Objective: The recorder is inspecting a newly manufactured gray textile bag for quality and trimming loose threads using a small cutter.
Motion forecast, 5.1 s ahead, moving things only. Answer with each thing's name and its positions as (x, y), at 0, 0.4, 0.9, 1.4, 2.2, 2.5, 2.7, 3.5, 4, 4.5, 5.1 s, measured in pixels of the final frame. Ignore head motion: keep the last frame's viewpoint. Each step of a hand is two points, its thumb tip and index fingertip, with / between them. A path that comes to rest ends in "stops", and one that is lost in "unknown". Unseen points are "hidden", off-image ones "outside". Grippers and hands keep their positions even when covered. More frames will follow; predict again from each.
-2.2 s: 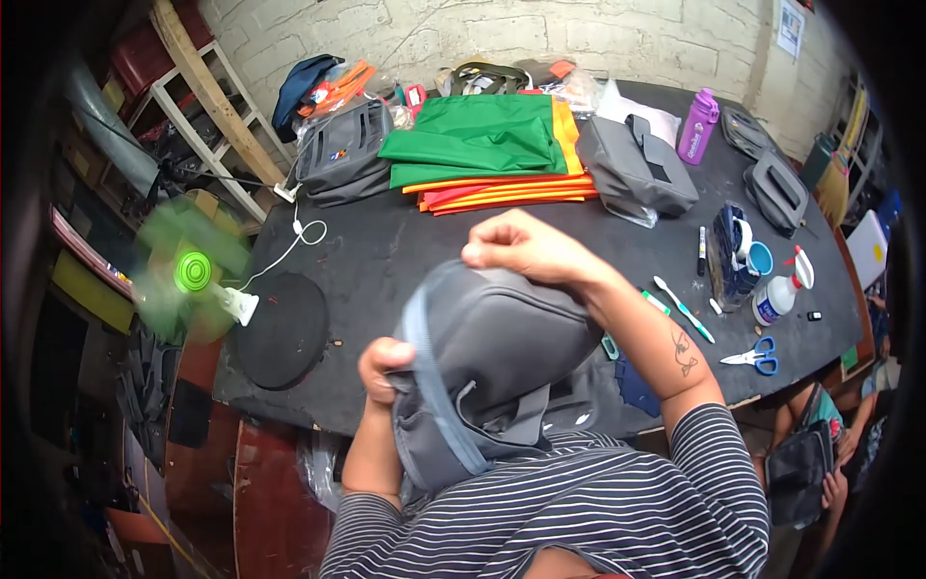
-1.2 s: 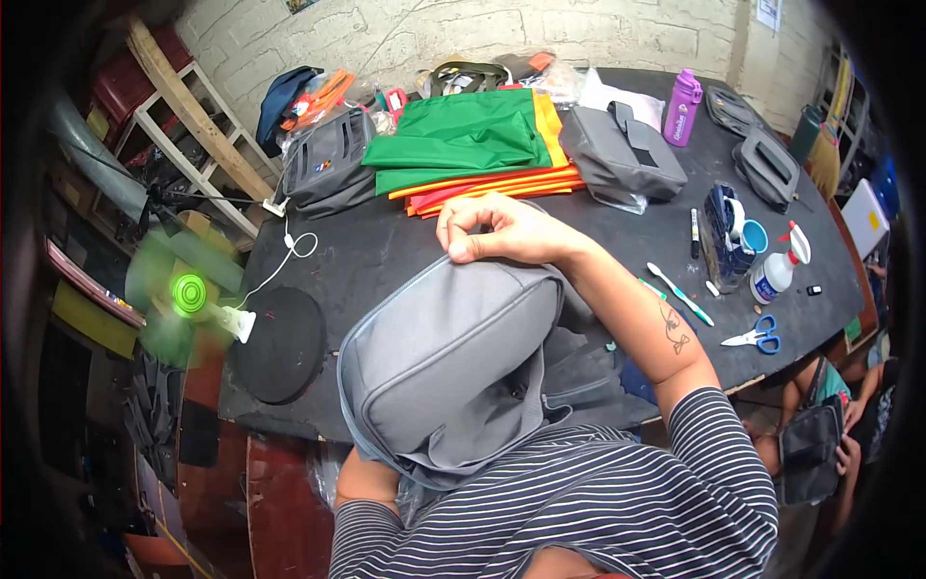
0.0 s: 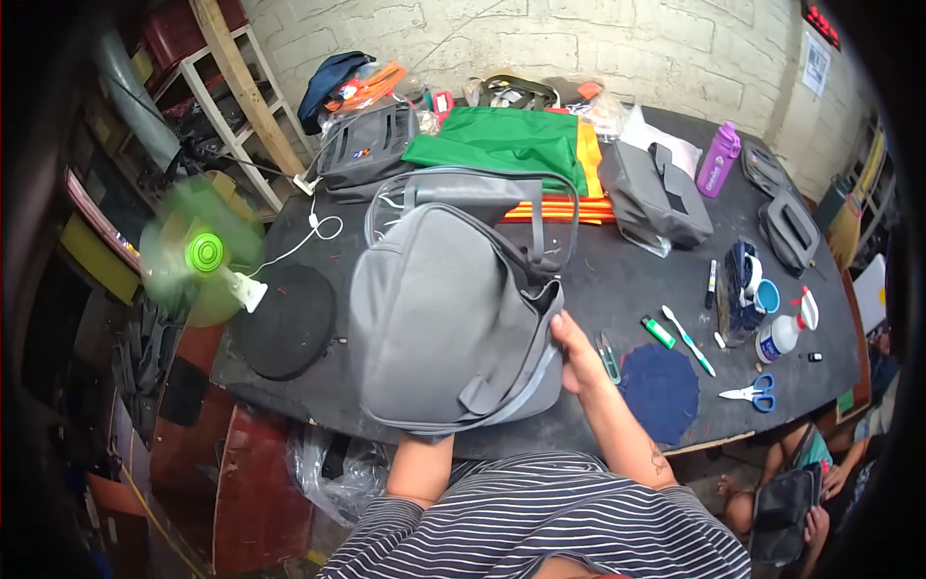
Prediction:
gray zippered bag with clear panel and flag patch: (456, 311) (562, 334) (571, 386) (535, 384) (544, 413) (544, 417) (551, 390) (493, 355) (486, 415) (536, 393) (529, 384)
left hand: (388, 328)/(415, 312) (342, 327)/(338, 305) (503, 347)/(516, 321) (503, 380)/(499, 363) (535, 349)/(496, 334) (551, 368)/(507, 348) (551, 320)/(503, 308) (471, 246)/(443, 278) (434, 350)/(405, 353) (473, 412)/(535, 343) (491, 330)/(517, 322)
right hand: (554, 317)/(545, 297) (621, 299)/(598, 244) (606, 324)/(559, 300) (560, 311)/(536, 317) (520, 356)/(506, 330) (519, 355)/(506, 330) (517, 375)/(505, 354) (558, 327)/(582, 284) (574, 325)/(562, 352) (524, 286)/(560, 300) (471, 286)/(496, 305)

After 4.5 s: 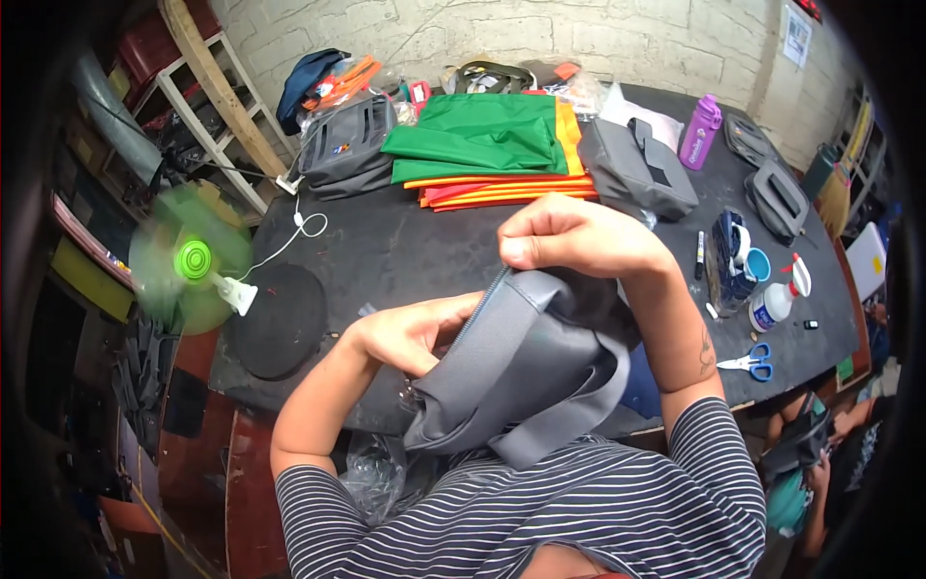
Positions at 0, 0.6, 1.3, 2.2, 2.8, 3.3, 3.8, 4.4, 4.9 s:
gray zippered bag with clear panel and flag patch: (524, 369) (519, 362) (449, 293) (487, 293) (424, 297) (431, 354) (438, 365) (450, 353) (454, 338)
left hand: (460, 391)/(519, 319) (477, 310)/(503, 302) (308, 269)/(339, 256) (404, 321)/(412, 309) (353, 247)/(369, 217) (421, 311)/(457, 298) (468, 349)/(475, 342) (464, 333)/(477, 287) (497, 338)/(461, 295)
right hand: (501, 261)/(539, 274) (451, 267)/(479, 284) (572, 187)/(558, 197) (579, 282)/(588, 253) (501, 413)/(488, 400) (460, 302)/(471, 286) (471, 245)/(488, 247) (481, 266)/(494, 265) (483, 209)/(488, 222)

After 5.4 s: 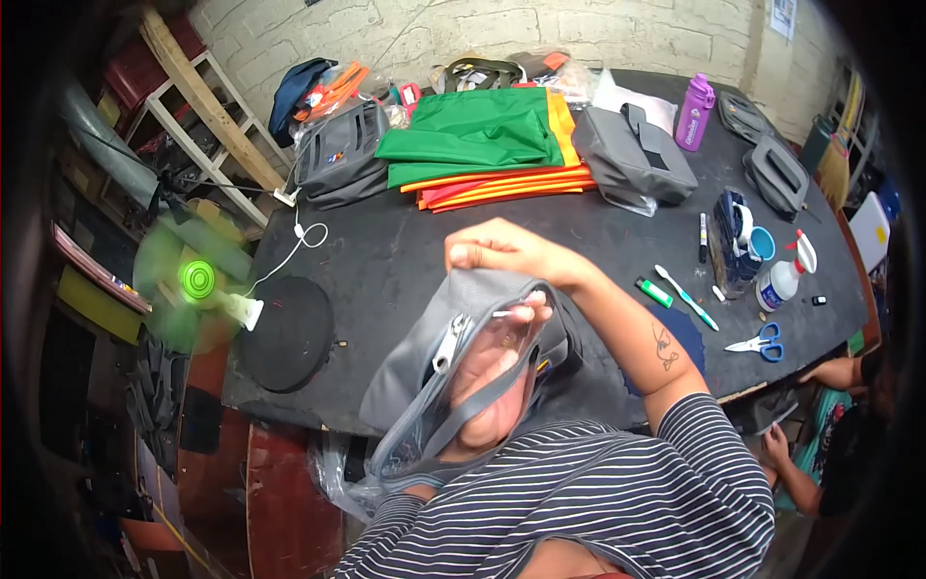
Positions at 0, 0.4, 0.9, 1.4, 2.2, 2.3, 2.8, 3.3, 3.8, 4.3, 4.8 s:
gray zippered bag with clear panel and flag patch: (470, 369) (467, 374) (518, 365) (442, 356) (455, 320) (490, 246) (506, 279) (510, 284) (500, 294) (496, 306) (497, 308)
small green thread snips: (603, 318) (603, 318) (603, 318) (603, 318) (603, 318) (603, 318) (603, 318) (607, 312) (616, 304) (611, 305) (593, 313)
left hand: (512, 363)/(524, 308) (483, 361)/(475, 285) (443, 336)/(441, 265) (458, 306)/(491, 279) (451, 304)/(504, 291) (410, 304)/(441, 282) (470, 302)/(457, 268) (472, 318)/(456, 275) (433, 295)/(427, 264) (556, 305)/(570, 294) (555, 316)/(557, 317)
right hand: (447, 259)/(478, 274) (445, 245)/(469, 262) (459, 243)/(458, 262) (509, 225)/(504, 261) (544, 214)/(528, 248) (607, 204)/(571, 217) (612, 330)/(616, 320) (608, 344)/(621, 327) (637, 328)/(639, 320) (611, 332)/(622, 309) (589, 341)/(598, 325)

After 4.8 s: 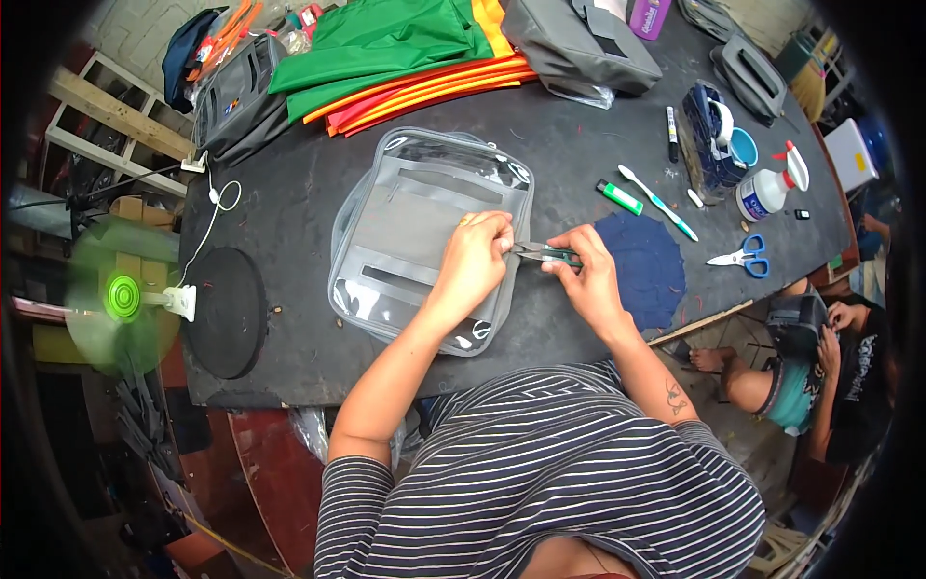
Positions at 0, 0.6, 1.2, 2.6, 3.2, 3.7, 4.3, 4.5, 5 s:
small green thread snips: (544, 253) (543, 255) (544, 236) (526, 251) (524, 255) (533, 241) (544, 224) (558, 186) (486, 275)
left hand: (500, 240)/(502, 242) (502, 240)/(504, 240) (505, 252)/(507, 245) (505, 255)/(504, 242) (504, 255)/(503, 242) (500, 256)/(503, 245) (497, 253)/(492, 233) (502, 313)/(474, 255) (376, 298)/(349, 272)
right hand: (546, 264)/(555, 245) (550, 260)/(555, 248) (527, 249)/(537, 232) (539, 259)/(547, 249) (538, 264)/(542, 252) unknown

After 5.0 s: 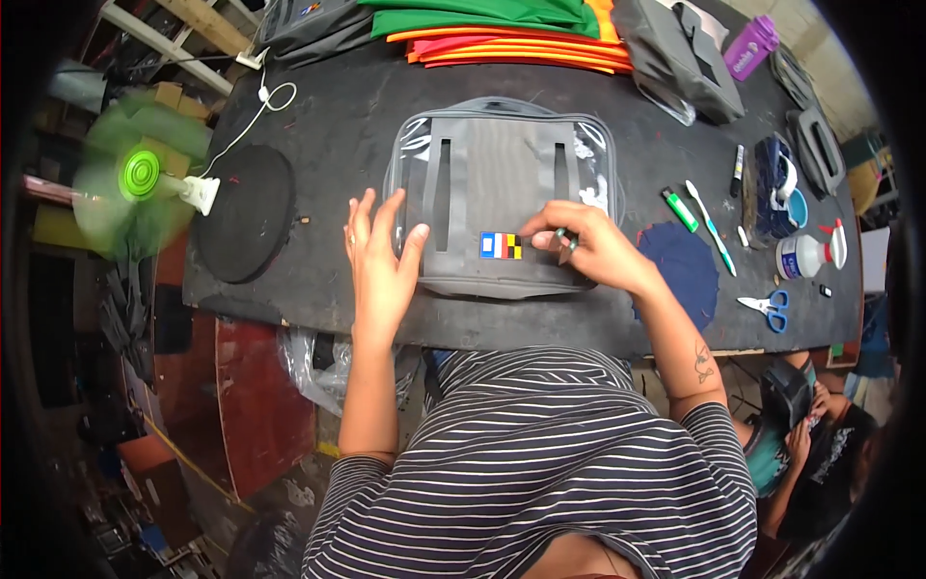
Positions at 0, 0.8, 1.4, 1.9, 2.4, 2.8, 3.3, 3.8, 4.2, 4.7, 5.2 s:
gray zippered bag with clear panel and flag patch: (502, 200) (501, 199) (500, 201) (501, 200) (511, 193) (519, 210) (551, 214) (561, 225) stops
small green thread snips: (550, 239) (490, 250) (496, 257) (515, 217) (529, 216) (542, 199) (492, 195) (498, 207) stops
left hand: (426, 230)/(404, 197) (414, 229)/(393, 193) (411, 231)/(393, 193) (411, 227)/(377, 205) (403, 112)/(390, 83) (465, 225)/(430, 177) (474, 226)/(454, 175) (474, 234)/(461, 178) (473, 237)/(460, 176) stops
right hand: (540, 248)/(529, 232) (504, 266)/(495, 234) (510, 253)/(502, 244) (533, 234)/(521, 206) (553, 223)/(546, 205) (579, 208)/(557, 190) (533, 204)/(509, 184) (533, 211)/(516, 190) (539, 215)/(518, 195) (540, 213)/(529, 191) (548, 209)/(525, 192)

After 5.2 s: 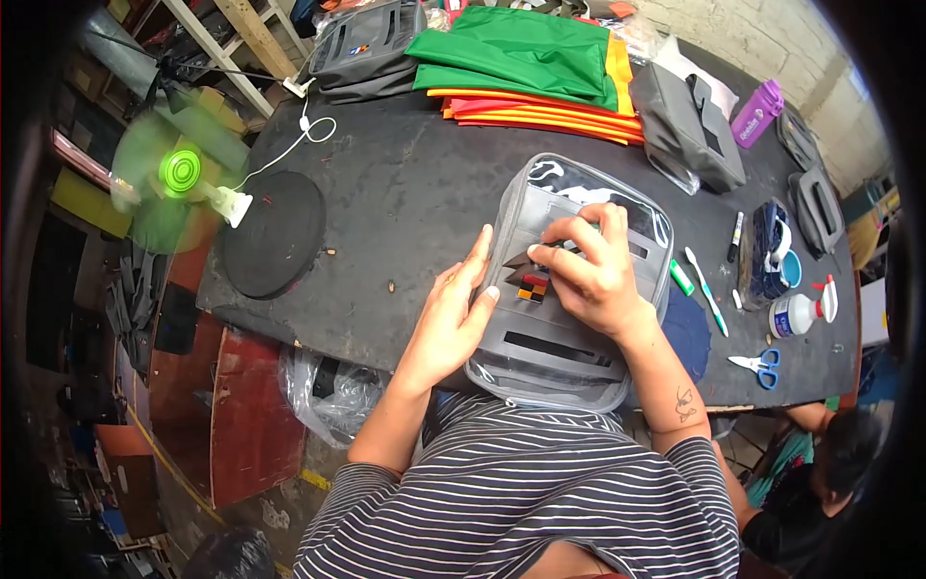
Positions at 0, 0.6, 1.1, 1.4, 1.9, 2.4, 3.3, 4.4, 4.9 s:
gray zippered bag with clear panel and flag patch: (570, 282) (545, 280) (559, 258) (559, 226) (559, 249) (564, 200) (508, 268) (494, 257) (494, 259)
small green thread snips: (522, 262) (691, 268) (683, 287) (699, 294) (753, 320) stops
left hand: (493, 292)/(485, 229) (518, 210)/(534, 179) (534, 161)/(528, 146) (448, 210)/(434, 198) (424, 197)/(436, 197) (478, 206)/(480, 230) (495, 253)/(515, 232) (499, 225)/(544, 206) (471, 207)/(527, 182)
right hand: (559, 267)/(541, 251) (691, 282)/(700, 275) (688, 284)/(687, 280) (660, 236)/(666, 214) (660, 183)/(668, 157) (664, 148)/(652, 169) (587, 142)/(573, 141) (577, 191)/(575, 211) (622, 220)/(575, 178)

